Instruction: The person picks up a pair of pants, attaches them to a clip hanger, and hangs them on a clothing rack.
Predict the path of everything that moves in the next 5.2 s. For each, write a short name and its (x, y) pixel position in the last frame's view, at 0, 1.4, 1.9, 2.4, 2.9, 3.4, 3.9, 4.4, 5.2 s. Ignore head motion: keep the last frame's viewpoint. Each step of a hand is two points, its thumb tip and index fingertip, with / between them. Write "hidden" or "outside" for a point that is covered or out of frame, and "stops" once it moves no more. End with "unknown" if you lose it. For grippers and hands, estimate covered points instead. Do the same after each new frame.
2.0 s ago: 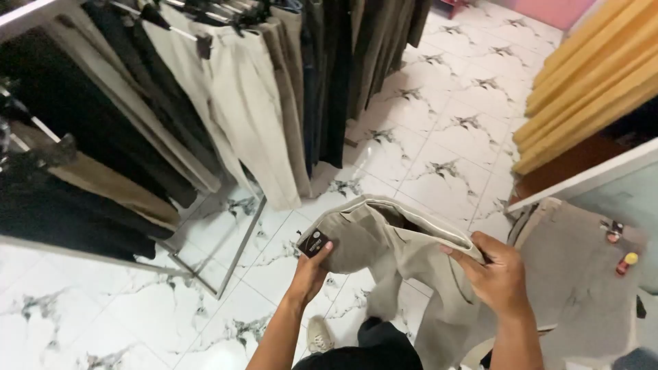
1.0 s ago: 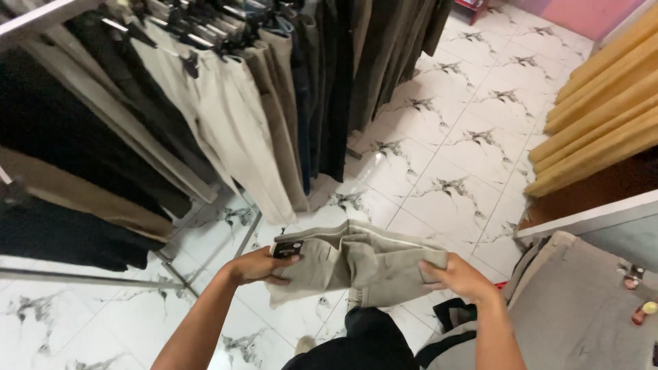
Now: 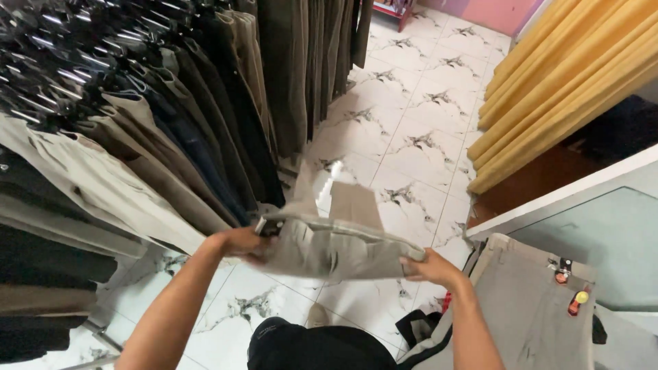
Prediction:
light khaki pants: (337, 247) (343, 212) (350, 227) (360, 192) (353, 216) (363, 194) (352, 220) (356, 200) (337, 265)
left hand: (275, 243)/(271, 240) (272, 204)/(278, 189) (290, 228)/(286, 232) (285, 177)/(289, 151) (297, 220)/(293, 223) (289, 184)/(300, 156) (299, 221)/(297, 223) (282, 193)/(292, 168) (278, 252)/(276, 258)
right hand: (397, 260)/(407, 255) (419, 211)/(421, 196) (415, 265)/(412, 264) (438, 203)/(433, 188) (420, 257)/(417, 253) (439, 205)/(441, 185) (420, 263)/(418, 264) (431, 208)/(429, 191) (399, 268)/(398, 262)

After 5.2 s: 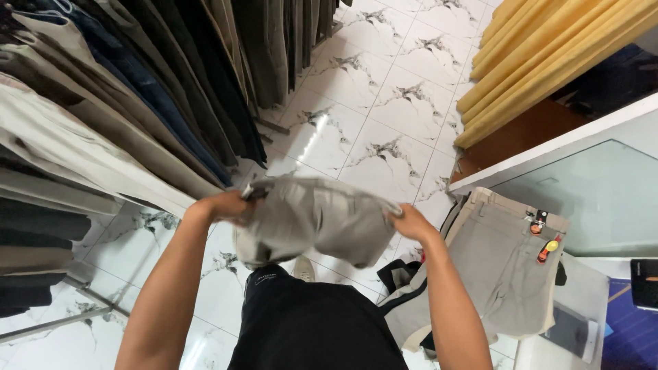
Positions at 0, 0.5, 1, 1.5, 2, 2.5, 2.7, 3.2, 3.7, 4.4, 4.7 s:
light khaki pants: (319, 218) (318, 128) (291, 229) (166, 324) outside outside (109, 341) (133, 258) (111, 252) (19, 231) (9, 223)
left hand: (256, 205)/(255, 212) (227, 125)/(212, 98) (222, 240)/(216, 256) outside outside outside outside (62, 288)/(47, 289) (48, 282)/(35, 275) outside outside
right hand: (382, 220)/(381, 214) (416, 160)/(423, 149) (351, 229)/(359, 216) (212, 290)/(213, 284) (115, 353)/(112, 364) (119, 317)/(73, 310) (172, 274)/(149, 274) (196, 203)/(205, 190) (165, 197)/(161, 198) outside outside

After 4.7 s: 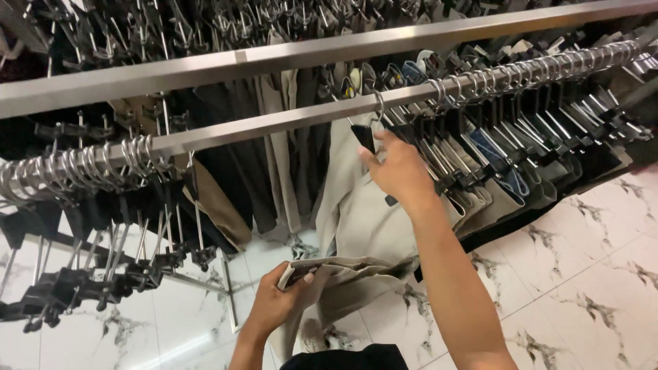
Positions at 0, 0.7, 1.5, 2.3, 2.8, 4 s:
light khaki pants: (344, 285) (330, 272) (383, 309) outside outside outside
black and metal clip hanger: (365, 139) (368, 223) (411, 308) (379, 341) (369, 367) outside
left hand: (311, 274)/(314, 271) (298, 261)/(300, 267) (375, 333)/(364, 341) outside outside outside
right hand: (361, 150)/(376, 136) (368, 223)/(370, 240) (435, 320)/(441, 327) outside outside outside

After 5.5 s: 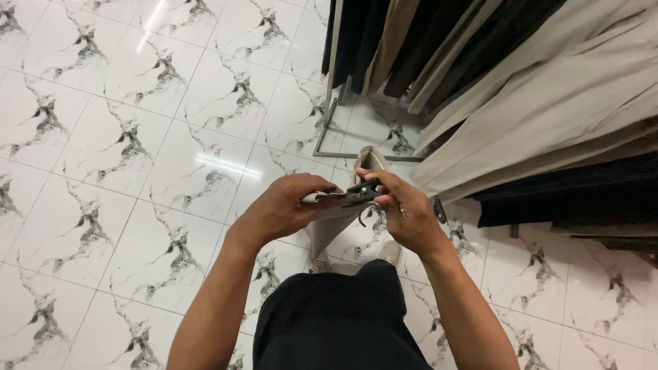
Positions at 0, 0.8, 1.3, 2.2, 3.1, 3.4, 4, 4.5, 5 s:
light khaki pants: (334, 221) (341, 231) (346, 233) (338, 232) (328, 210) (342, 201) (355, 198) (354, 194) (349, 196)
black and metal clip hanger: (386, 197) (392, 204) (394, 207) (374, 241) (342, 184) (351, 181) (366, 173) (360, 178) (353, 172)
left hand: (336, 205)/(342, 197) (339, 212)/(336, 208) (349, 218)/(341, 208) (294, 231)/(284, 216) (253, 185)/(232, 188) (263, 180)/(244, 182) (273, 174)/(260, 177) (272, 176)/(257, 178) (275, 173)/(264, 176)
right hand: (365, 195)/(359, 171) (359, 199)/(347, 186) (361, 203)/(351, 180) (406, 215)/(400, 208) (452, 187)/(455, 188) (468, 189)/(478, 192) (445, 194)/(444, 197) (434, 201)/(439, 196) (428, 190)/(428, 200)

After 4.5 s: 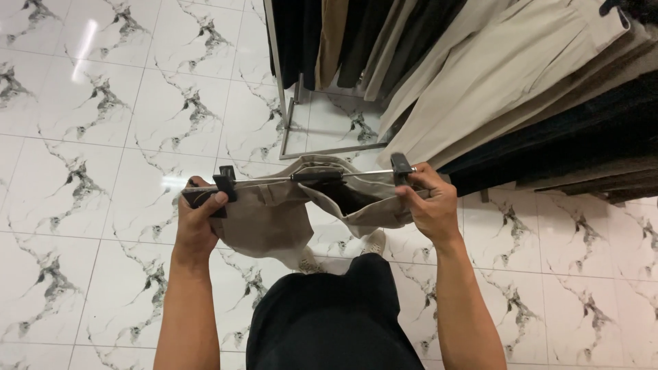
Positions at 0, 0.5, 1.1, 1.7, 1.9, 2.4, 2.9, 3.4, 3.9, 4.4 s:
light khaki pants: (314, 195) (310, 198) (301, 194) (307, 196) (330, 182) (414, 164) (473, 115) (475, 95) (472, 103) (473, 107)
black and metal clip hanger: (317, 178) (309, 173) (310, 177) (312, 166) (327, 152) (383, 127) (437, 92) (440, 62) (435, 82) (440, 81)
left hand: (226, 193)/(211, 198) (231, 188)/(221, 193) (228, 197)/(212, 200) (239, 171)/(232, 162) (261, 144)/(246, 122) (429, 147)/(446, 96) (478, 97)/(492, 48) (480, 58)/(491, 33) (477, 79)/(479, 62) (484, 71)/(487, 53)
right hand: (393, 188)/(397, 181) (384, 178)/(386, 187) (378, 170)/(383, 157) (370, 173)/(383, 154) (374, 167)/(388, 148) (425, 125)/(434, 107) (480, 95)/(488, 77) (508, 76)/(499, 82) (510, 72)/(502, 73) (500, 82)/(498, 81)

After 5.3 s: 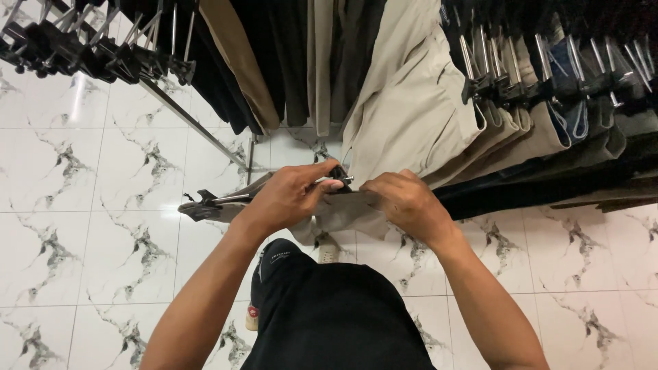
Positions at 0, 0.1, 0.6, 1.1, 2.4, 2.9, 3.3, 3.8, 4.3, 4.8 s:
light khaki pants: (334, 214) (336, 214) (345, 212) (344, 206) (242, 192) (173, 219) (161, 235) (154, 254) (118, 277) (107, 275)
black and metal clip hanger: (269, 191) (274, 192) (289, 188) (315, 182) (269, 185) (195, 204) (182, 219) (175, 243) (160, 261) (138, 253)
left hand: (335, 185)/(342, 164) (342, 189)/(350, 167) (357, 189)/(367, 164) (344, 186)/(344, 161) (185, 218)/(175, 214) (111, 247)/(101, 245) (90, 255)/(84, 254) (101, 274)/(93, 275) (111, 276)/(105, 274) (82, 282)/(76, 279)
right hand: (377, 184)/(362, 188) (377, 183)/(362, 187) (376, 187)/(384, 170) (384, 192)/(392, 178) (279, 204)/(292, 193) (205, 232)/(207, 208) (201, 255)/(215, 240) (249, 201)/(217, 212) (131, 270)/(131, 234) (125, 263)/(124, 239)

